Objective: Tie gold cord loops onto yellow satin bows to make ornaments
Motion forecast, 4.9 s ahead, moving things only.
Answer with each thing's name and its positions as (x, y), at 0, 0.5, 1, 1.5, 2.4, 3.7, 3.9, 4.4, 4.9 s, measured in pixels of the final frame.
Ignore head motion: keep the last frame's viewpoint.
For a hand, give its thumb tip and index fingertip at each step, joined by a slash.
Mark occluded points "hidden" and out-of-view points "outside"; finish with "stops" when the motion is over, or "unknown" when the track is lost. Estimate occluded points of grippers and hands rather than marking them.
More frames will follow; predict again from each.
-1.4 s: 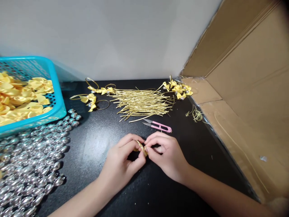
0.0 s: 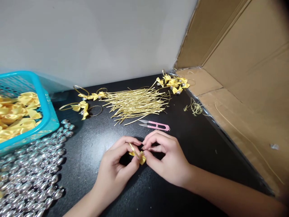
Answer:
yellow satin bow with gold cord loop and silver bell: (139, 156) (139, 156) (140, 157) (139, 158) (140, 148) (140, 148) (139, 147) (142, 162) (141, 159)
left hand: (138, 152)/(141, 160) (137, 153)/(141, 161) (138, 153)/(142, 160) (138, 153)/(139, 162) (137, 151)/(139, 153) (134, 155)/(138, 162) (133, 155)/(136, 161) (134, 147)/(140, 143) (145, 157)/(147, 161)
right hand: (146, 153)/(145, 155) (144, 155)/(143, 158) (145, 152)/(146, 158) (146, 152)/(147, 159) (152, 145)/(148, 143) (149, 146)/(147, 151) (148, 145)/(147, 151) (149, 151)/(147, 158) (147, 150)/(143, 156)

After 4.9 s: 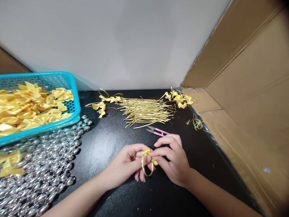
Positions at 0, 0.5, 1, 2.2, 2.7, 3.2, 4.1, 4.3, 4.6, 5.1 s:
yellow satin bow with gold cord loop and silver bell: (149, 159) (150, 156) (150, 158) (144, 161) (146, 160) (146, 160) (150, 157) (151, 159) (151, 158) (151, 153)
left hand: (154, 157)/(153, 162) (154, 153)/(152, 164) (153, 154)/(151, 165) (147, 161)/(145, 165) (149, 159)/(146, 165) (150, 157)/(147, 165) (149, 155)/(149, 157) (145, 151)/(149, 158) (148, 156)/(147, 163) (148, 152)/(146, 156)
right hand: (155, 151)/(152, 156) (161, 155)/(155, 151) (156, 151)/(153, 151) (157, 157)/(155, 159) (154, 156)/(152, 157) (156, 151)/(155, 156) (157, 150)/(155, 154) (156, 152)/(154, 157) (156, 149)/(154, 154) (159, 152)/(153, 149)

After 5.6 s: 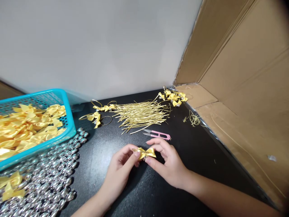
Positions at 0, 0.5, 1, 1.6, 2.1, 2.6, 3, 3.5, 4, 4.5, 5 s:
yellow satin bow with gold cord loop and silver bell: (146, 154) (146, 156) (127, 151) (130, 154) (141, 162) (146, 157) (146, 159) (145, 157) (145, 158) (141, 160) (145, 167)
left hand: (142, 151)/(141, 159) (144, 154)/(144, 158) (137, 153)/(131, 160) (139, 154)/(135, 164) (149, 159)/(147, 166) (145, 159)/(144, 150) (146, 157)/(146, 158) (142, 153)/(144, 156) (142, 152)/(145, 156) (139, 149)/(141, 154) (143, 154)/(146, 161)
right hand: (147, 160)/(147, 147) (145, 166)/(149, 151) (152, 161)/(149, 158) (152, 159)/(148, 158) (147, 163)/(142, 162) (148, 157)/(148, 161) (150, 161)/(148, 159) (149, 158)/(150, 160) (152, 153)/(155, 161) (144, 167)/(147, 159) (149, 163)/(150, 165)

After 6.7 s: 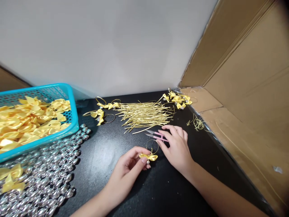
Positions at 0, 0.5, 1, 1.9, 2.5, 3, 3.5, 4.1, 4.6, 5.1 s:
yellow satin bow with gold cord loop and silver bell: (149, 157) (147, 155) (147, 159) (147, 169) (147, 169) (147, 168) (147, 169) (147, 161) (129, 130) (151, 94)
pink thread snips: (158, 136) (160, 143) (160, 152) (156, 158) (156, 158) (160, 152) (158, 157) (148, 114) (163, 106) (163, 106)
left hand: (149, 158)/(151, 157) (147, 155)/(143, 159) (145, 154)/(143, 161) (147, 157)/(145, 165) (147, 157)/(144, 164) (147, 157)/(145, 165) (147, 157)/(146, 166) (146, 153)/(148, 155) (132, 131)/(127, 132) (147, 104)/(156, 105)
right hand: (158, 139)/(157, 133) (164, 144)/(162, 144) (158, 156)/(163, 154) (156, 167)/(160, 158) (155, 166)/(161, 158) (162, 158)/(162, 150) (157, 166)/(162, 157) (147, 115)/(149, 116) (149, 95)/(145, 96) (162, 91)/(157, 88)

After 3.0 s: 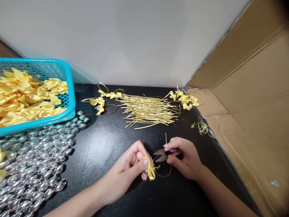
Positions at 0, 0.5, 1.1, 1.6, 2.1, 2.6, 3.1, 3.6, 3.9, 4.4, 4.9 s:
yellow satin bow with gold cord loop and silver bell: (150, 169) (150, 169) (149, 160) (144, 128) (184, 86) (173, 100) (170, 110) (164, 109) (163, 112) (163, 106) (161, 103)
pink thread snips: (167, 154) (164, 159) (155, 110) (183, 105) stops
left hand: (151, 158)/(147, 165) (151, 158)/(148, 166) (150, 153)/(150, 154) (150, 131)/(139, 129) (172, 98)/(192, 101) (157, 98)/(160, 87) (178, 91)/(164, 104) (164, 101)/(165, 106) (160, 111)/(164, 109) (175, 107)/(170, 109) (179, 101)/(174, 108)
right hand: (168, 160)/(166, 151) (161, 168)/(165, 158) (152, 111)/(154, 112) (163, 89)/(157, 89) (196, 84)/(196, 79) (180, 88)/(180, 96) (170, 99)/(173, 104) (170, 105)/(173, 112) (167, 106)/(168, 114) (172, 104)/(174, 110) (172, 107)/(171, 114)

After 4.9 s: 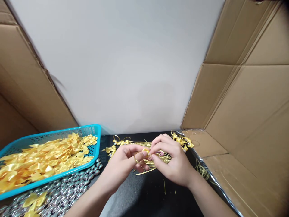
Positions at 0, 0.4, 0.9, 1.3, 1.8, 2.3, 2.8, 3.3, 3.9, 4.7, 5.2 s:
yellow satin bow with gold cord loop and silver bell: (146, 154) (146, 153) (144, 153) (147, 153) (146, 150) (148, 147) (146, 147) (147, 148) (148, 153) (152, 159) (155, 159)
left hand: (153, 153)/(154, 156) (153, 152)/(154, 154) (152, 153)/(150, 155) (153, 150)/(152, 155) (148, 149)/(148, 149) (146, 151)/(147, 149) (144, 149)/(145, 149) (143, 153)/(145, 150) (148, 152)/(147, 153) (149, 156)/(152, 156) (151, 152)/(149, 149)
right hand: (154, 155)/(152, 160) (153, 155)/(150, 160) (151, 151)/(149, 157) (154, 149)/(153, 153) (151, 150)/(152, 153) (154, 147)/(152, 151) (152, 148)/(153, 150) (154, 149)/(153, 154) (154, 153)/(153, 155) (158, 150)/(152, 156) (157, 153)/(152, 156)

